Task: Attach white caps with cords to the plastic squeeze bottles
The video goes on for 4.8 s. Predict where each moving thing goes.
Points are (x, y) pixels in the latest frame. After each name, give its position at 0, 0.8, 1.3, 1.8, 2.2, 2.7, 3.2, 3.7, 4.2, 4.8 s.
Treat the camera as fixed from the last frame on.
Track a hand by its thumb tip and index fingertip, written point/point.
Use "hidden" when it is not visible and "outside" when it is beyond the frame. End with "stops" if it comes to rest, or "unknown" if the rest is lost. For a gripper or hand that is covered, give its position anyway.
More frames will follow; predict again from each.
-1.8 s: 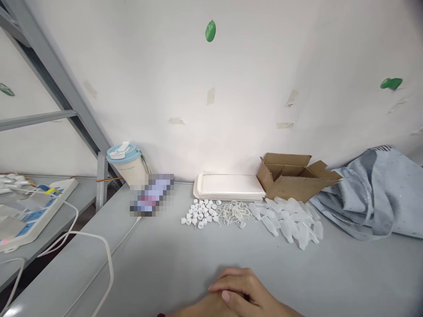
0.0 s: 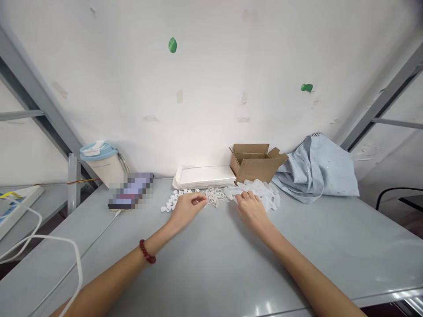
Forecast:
translucent plastic squeeze bottle: hidden (209, 214) (208, 220) (208, 224) (209, 224) (208, 224) (209, 228) (209, 223) (210, 231) (209, 226)
white cap with cord: (206, 199) (199, 218) (205, 218) (206, 219) (206, 218) (204, 217) (207, 210) (204, 213) (203, 213) (209, 215)
left hand: (206, 201)/(207, 204) (205, 220)/(205, 219) (207, 218)/(208, 218) (207, 219)/(211, 222) (209, 220)/(210, 225) (207, 220)/(207, 223) (207, 218)/(209, 216) (208, 220)/(209, 218) (207, 219)/(207, 215) (207, 229)/(213, 214)
right hand: (242, 204)/(238, 203) (213, 218)/(219, 219) (211, 224)/(216, 221) (208, 229)/(213, 223) (209, 228)/(212, 223) (209, 229)/(208, 215) (211, 223)/(208, 213) (209, 228)/(208, 217) (208, 228)/(209, 215) (211, 222)/(207, 213)

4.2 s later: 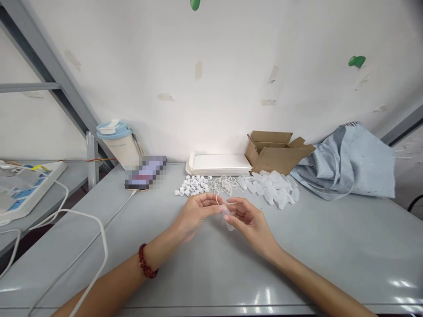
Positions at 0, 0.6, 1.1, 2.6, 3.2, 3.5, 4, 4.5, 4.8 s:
translucent plastic squeeze bottle: (228, 219) (230, 212) (194, 210) (167, 219) (174, 218) (178, 218) stops
white cap with cord: (218, 200) (225, 202) hidden hidden hidden (182, 204) stops
left hand: (224, 207)/(223, 202) (224, 216)/(231, 202) (193, 223)/(199, 206) (182, 222)/(184, 208) (211, 191)/(215, 194) (226, 192)/(224, 196) (226, 193)/(227, 199) (212, 194)/(213, 196) (211, 187)/(209, 192)
right hand: (225, 215)/(225, 203) (228, 210)/(223, 201) (225, 213)/(222, 209) (229, 205)/(228, 209) (247, 194)/(241, 192) (258, 189)/(251, 184) (254, 192)/(240, 186) (254, 192)/(240, 186) (250, 187)/(244, 182)

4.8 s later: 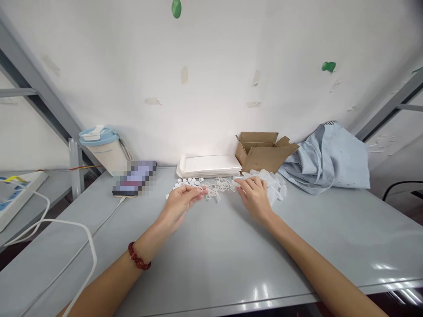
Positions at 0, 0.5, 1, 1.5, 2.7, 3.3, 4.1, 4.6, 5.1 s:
translucent plastic squeeze bottle: (238, 184) (227, 195) (225, 196) (217, 207) (225, 207) (222, 208) (197, 213) (169, 227) (169, 226)
white cap with cord: (207, 191) (205, 186) (204, 190) (211, 201) (221, 200) (220, 198) (191, 204) (177, 208) (177, 207)
left hand: (201, 188)/(199, 194) (205, 185)/(201, 186) (204, 190)/(203, 192) (211, 199)/(213, 201) (212, 215)/(229, 212) (213, 212)/(225, 204) (197, 223)/(205, 204) (163, 236)/(174, 221) (161, 236)/(174, 222)
right hand: (239, 186)/(234, 182) (227, 200)/(225, 195) (226, 202)/(220, 190) (218, 217)/(214, 200) (224, 203)/(223, 197) (221, 208)/(221, 199) (220, 207)/(215, 208) (220, 206)/(217, 212) (220, 206)/(217, 212)

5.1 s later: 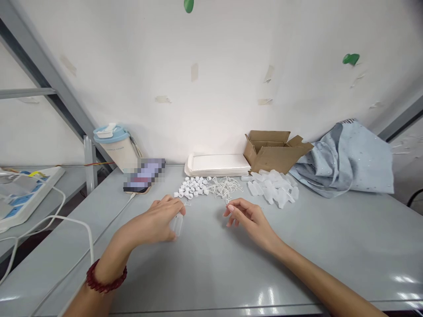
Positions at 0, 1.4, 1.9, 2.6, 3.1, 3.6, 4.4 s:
translucent plastic squeeze bottle: hidden hidden hidden (249, 186) (237, 193) (228, 205) (229, 202)
white cap with cord: hidden hidden hidden (217, 188) (214, 190) (219, 200) (223, 200)
left hand: (170, 233)/(183, 220) (219, 205)/(230, 198) (218, 203)/(231, 189) (216, 191)/(216, 186) (213, 189)/(213, 187) (220, 201)/(220, 199) (224, 201)/(228, 203)
right hand: (230, 206)/(227, 213) (248, 193)/(241, 192) (260, 186)/(253, 186) (249, 194)/(247, 194) (240, 197)/(238, 187) (230, 209)/(225, 201) (231, 208)/(227, 197)

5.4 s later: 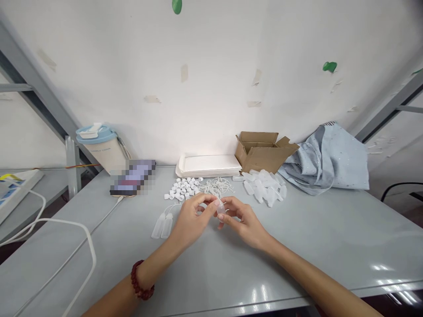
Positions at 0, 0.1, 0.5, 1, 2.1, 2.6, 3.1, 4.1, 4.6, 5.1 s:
translucent plastic squeeze bottle: (221, 210) (221, 209) (223, 209) (226, 206) (193, 208) (176, 225) stops
white cap with cord: (217, 200) (217, 199) (217, 197) (224, 198) (197, 195) (189, 204) (189, 204) (181, 206) stops
white cap with cord: hidden hidden hidden hidden hidden hidden hidden (224, 205) (223, 205) (210, 203)
left hand: (218, 202)/(222, 205) (220, 203)/(221, 206) (221, 204)/(223, 197) (221, 212)/(227, 200) (193, 218)/(199, 201) (171, 232)/(179, 220) (166, 232)/(182, 222) (204, 214)/(219, 207) (209, 215)/(217, 213) (206, 207)/(210, 212)
right hand: (218, 215)/(216, 205) (218, 215)/(216, 206) (222, 212)/(221, 199) (225, 203)/(223, 197) (222, 208)/(220, 205) (220, 208)/(218, 207) (220, 208)/(218, 208) (245, 188)/(241, 188) (252, 187)/(247, 187) (263, 185)/(256, 184)

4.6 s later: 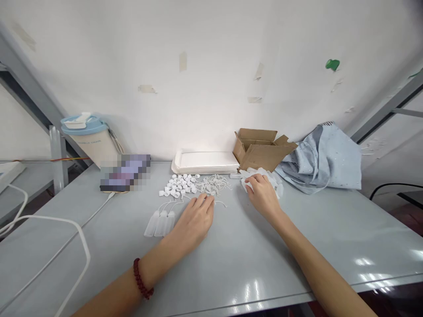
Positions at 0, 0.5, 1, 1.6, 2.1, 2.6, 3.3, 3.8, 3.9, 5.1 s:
translucent plastic squeeze bottle: hidden (260, 182) (257, 188) (243, 185) (223, 200) (218, 205) stops
white cap with cord: (220, 203) (207, 201) (209, 207) (209, 204) (209, 200) (207, 200) (208, 198) (212, 198) stops
left hand: (206, 213)/(214, 211) (203, 205)/(207, 210) (204, 207)/(209, 212) (211, 206)/(207, 205) (211, 199)/(208, 201) (209, 197)/(208, 199) (208, 200)/(213, 198) (211, 203)/(216, 202) (212, 203)/(216, 203) (211, 205)/(212, 199)
right hand: (250, 185)/(244, 185) (261, 183)/(253, 182) (256, 192)/(252, 186) (246, 185)/(246, 179) (228, 203)/(228, 198) (222, 209)/(223, 204) (222, 206)/(222, 201) (218, 216)/(212, 194) (218, 216)/(212, 196) (219, 212)/(216, 200)

